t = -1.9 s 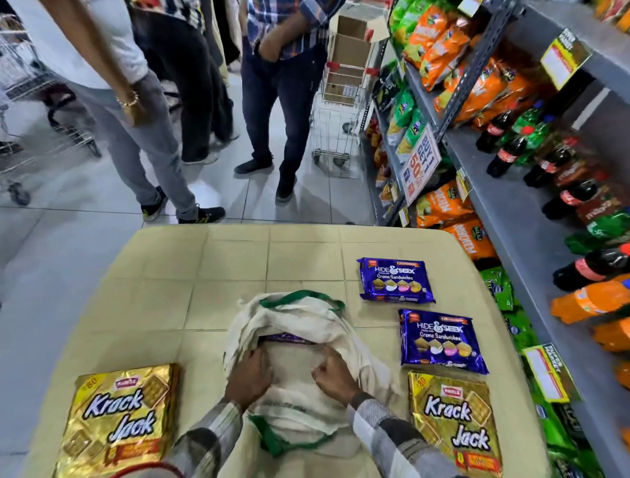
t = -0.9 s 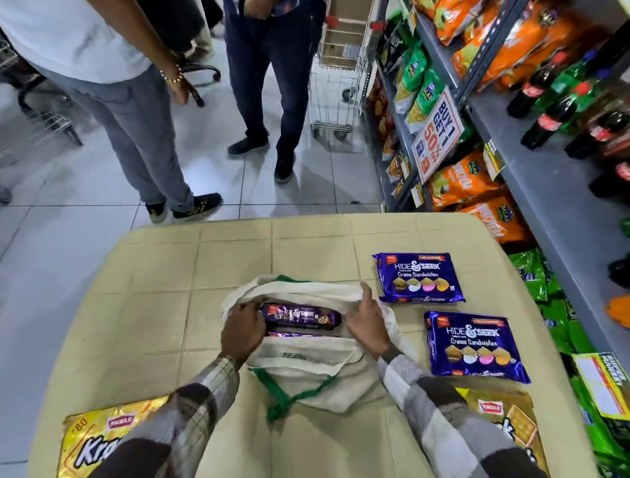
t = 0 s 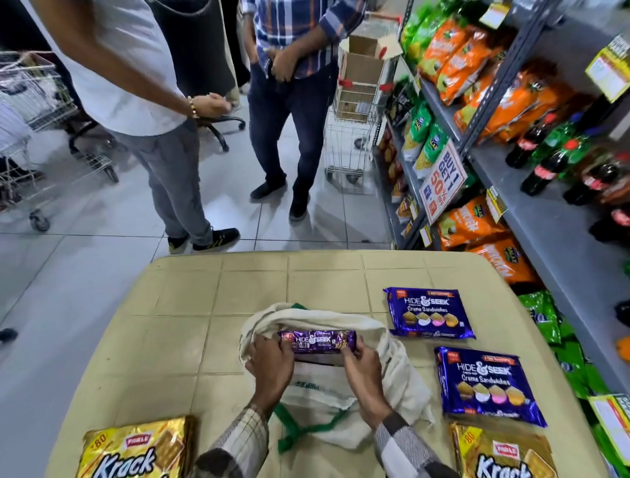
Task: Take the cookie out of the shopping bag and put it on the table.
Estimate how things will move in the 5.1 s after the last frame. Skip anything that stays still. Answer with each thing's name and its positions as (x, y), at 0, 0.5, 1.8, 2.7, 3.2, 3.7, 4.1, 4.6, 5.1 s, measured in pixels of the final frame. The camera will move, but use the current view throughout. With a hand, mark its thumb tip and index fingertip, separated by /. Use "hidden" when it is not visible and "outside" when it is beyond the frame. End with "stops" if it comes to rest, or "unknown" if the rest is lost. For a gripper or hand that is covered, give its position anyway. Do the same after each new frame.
cream cloth bag with green handles: (330, 379) (330, 379) (304, 366) (317, 385) stops
slim purple Hide & Seek cookie pack: (318, 341) (223, 331) (174, 366) stops
slim purple Hide & Seek cookie pack: hidden hidden (304, 360) (317, 375) (322, 360) (259, 320) (189, 311) (190, 324) (189, 323)
gold Krackjack biscuit pack: (133, 455) (133, 455) (133, 455) (133, 455) (133, 455) (133, 455) (133, 455) (133, 455) outside
left hand: (280, 337)/(280, 342) (179, 337)/(182, 336) (273, 363)/(280, 354) (282, 383)/(281, 363) (292, 358)/(285, 340) (220, 336)/(216, 314) (148, 322)/(151, 306) (145, 333)/(153, 329) (76, 455)/(77, 457)
right hand: (343, 347)/(338, 349) (248, 337)/(243, 336) (333, 363)/(328, 359) (340, 395)/(342, 409) (342, 395)/(338, 393) (282, 349)/(287, 340) (208, 341)/(206, 342) (203, 347)/(214, 337) (167, 464)/(178, 443)

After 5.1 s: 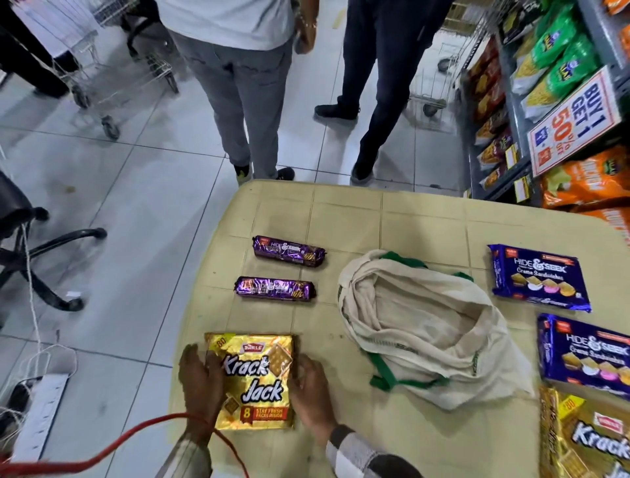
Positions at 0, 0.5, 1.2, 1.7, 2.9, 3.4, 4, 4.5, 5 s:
gold Krackjack biscuit pack: (251, 380) (253, 379) (508, 379) outside (607, 440) stops
blue Hide & Seek creme sandwich pack: (588, 355) (588, 355) (588, 355) (588, 355) (589, 357) (618, 348) (550, 269) (559, 272) (550, 273)
left hand: (211, 352)/(205, 351) (211, 375)/(213, 364) (459, 373)/(453, 353) (594, 461)/(603, 465) (583, 370)/(577, 358) (605, 368)/(597, 349) (552, 294)/(560, 269) (497, 291)/(482, 258) (271, 322)/(259, 300)
right hand: (285, 373)/(289, 357) (278, 395)/(286, 359) (550, 397)/(541, 369) outside outside outside (608, 293)/(608, 275) (595, 296)/(616, 268) (393, 326)/(387, 302)

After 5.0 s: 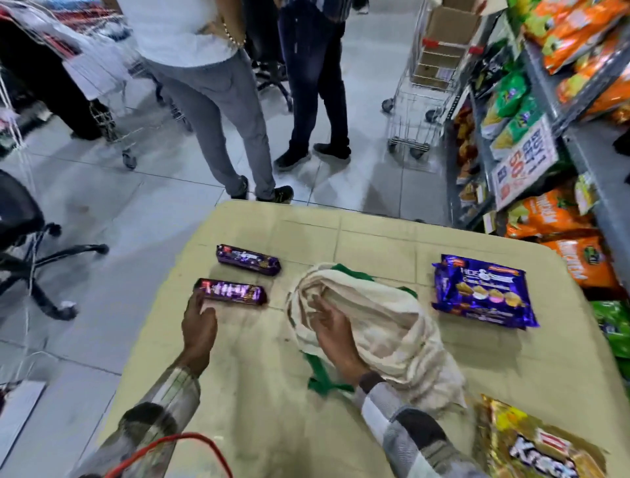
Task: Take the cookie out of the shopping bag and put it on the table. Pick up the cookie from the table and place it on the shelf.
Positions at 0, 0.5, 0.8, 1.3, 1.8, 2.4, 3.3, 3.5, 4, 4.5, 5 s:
slim purple Hide & Seek cookie pack: (230, 292) (228, 291) (228, 268) (239, 247) (251, 254) stops
gold Krackjack biscuit pack: (541, 448) (541, 448) (541, 448) (541, 448) (541, 448) (541, 448) (531, 477) (555, 472) outside hidden hidden
gold Krackjack biscuit pack: (466, 423) (466, 423) (466, 423) (466, 423) (466, 423) (466, 423) hidden hidden outside hidden hidden
left hand: (209, 313)/(203, 294) (189, 296)/(190, 279) (193, 280)/(197, 250) (210, 253)/(217, 234) (201, 270)/(185, 246) (391, 356)/(398, 330) (509, 459)/(515, 460) (522, 456)/outside outside unknown
right hand: (313, 319)/(309, 297) (241, 309)/(252, 286) (239, 293)/(248, 263) (247, 265)/(252, 248) (267, 277)/(293, 256) (515, 404)/(539, 386) outside/(579, 474) outside outside unknown

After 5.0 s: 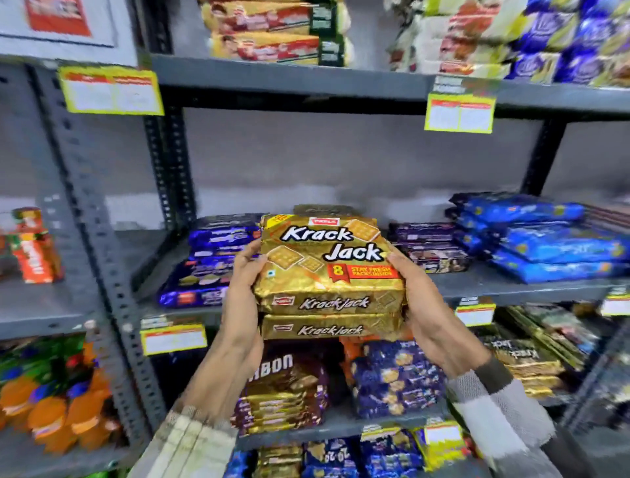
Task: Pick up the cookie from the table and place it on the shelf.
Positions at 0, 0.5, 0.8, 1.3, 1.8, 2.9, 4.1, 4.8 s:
gold Krackjack biscuit pack: (328, 261) (359, 236) (351, 230) (351, 227) hidden hidden hidden (360, 229)
gold Krackjack biscuit pack: (331, 327) (364, 279) (359, 270) (357, 267) hidden hidden hidden (361, 265)
blue Hide & Seek creme sandwich pack: outside outside outside outside outside outside outside (143, 281)
blue Hide & Seek creme sandwich pack: hidden hidden hidden hidden hidden outside outside (166, 328)
left hand: (265, 259)/(270, 241) (318, 231)/(320, 224) (314, 225)/(319, 219) (312, 221)/(321, 221) (111, 315)/(114, 299) outside outside outside/(6, 279)
right hand: (391, 254)/(367, 238) (405, 226)/(386, 225) (396, 220)/(378, 219) (395, 218)/(378, 228) (202, 272)/(196, 247) outside outside (194, 272)/(193, 252)

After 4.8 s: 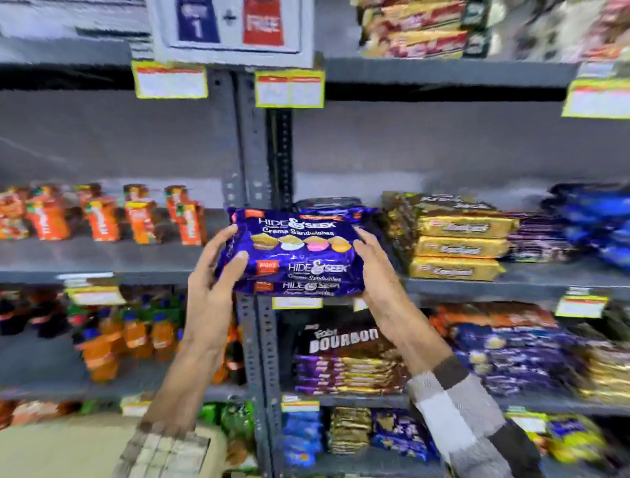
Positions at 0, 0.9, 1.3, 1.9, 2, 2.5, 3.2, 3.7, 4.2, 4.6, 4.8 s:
slim purple Hide & Seek cookie pack: hidden hidden hidden hidden hidden hidden hidden hidden outside (289, 340) (405, 321)
slim purple Hide & Seek cookie pack: hidden hidden hidden hidden hidden hidden hidden hidden outside (291, 360) (406, 340)
blue Hide & Seek creme sandwich pack: (297, 244) (344, 216) (344, 215) hidden hidden hidden hidden hidden hidden (334, 220) (334, 220)
blue Hide & Seek creme sandwich pack: (300, 287) (335, 248) (338, 243) hidden hidden hidden hidden hidden hidden (336, 243) (336, 243)
left hand: (251, 252)/(242, 230) (315, 215)/(316, 201) (327, 211)/(323, 192) outside outside unknown
right hand: (350, 238)/(345, 223) (390, 206)/(384, 202) (368, 204)/(381, 184) outside outside unknown

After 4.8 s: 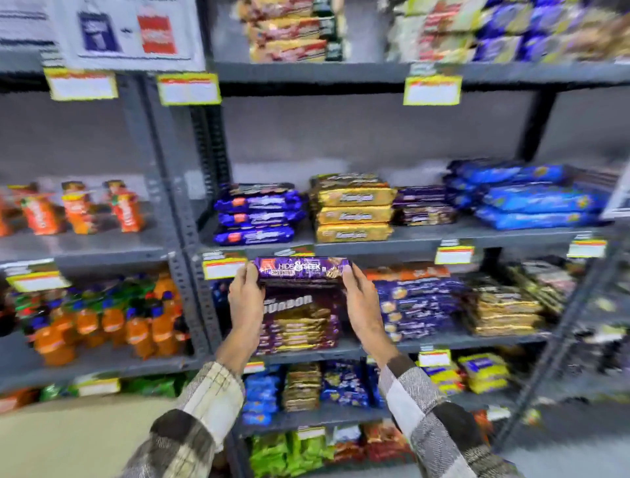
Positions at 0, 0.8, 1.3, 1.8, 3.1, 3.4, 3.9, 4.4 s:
slim purple Hide & Seek cookie pack: (302, 269) (456, 209) (458, 188) (448, 199) (445, 205) (447, 204) (449, 205) (457, 202)
slim purple Hide & Seek cookie pack: (302, 283) (412, 228) (460, 204) (450, 216) (448, 219) (450, 217) (452, 217) (460, 215)
left hand: (254, 263)/(264, 267) (415, 205)/(413, 190) (418, 217)/(422, 177) (415, 228)/(419, 185) (424, 223)/(424, 200) (422, 215)/(427, 198) (428, 213)/(426, 198) (445, 206)/(431, 189)
right hand: (347, 267)/(346, 257) (493, 206)/(491, 201) (492, 220)/(492, 192) (478, 213)/(476, 197) (469, 222)/(471, 198) (472, 212)/(476, 197) (473, 211)/(478, 198) (466, 210)/(475, 185)

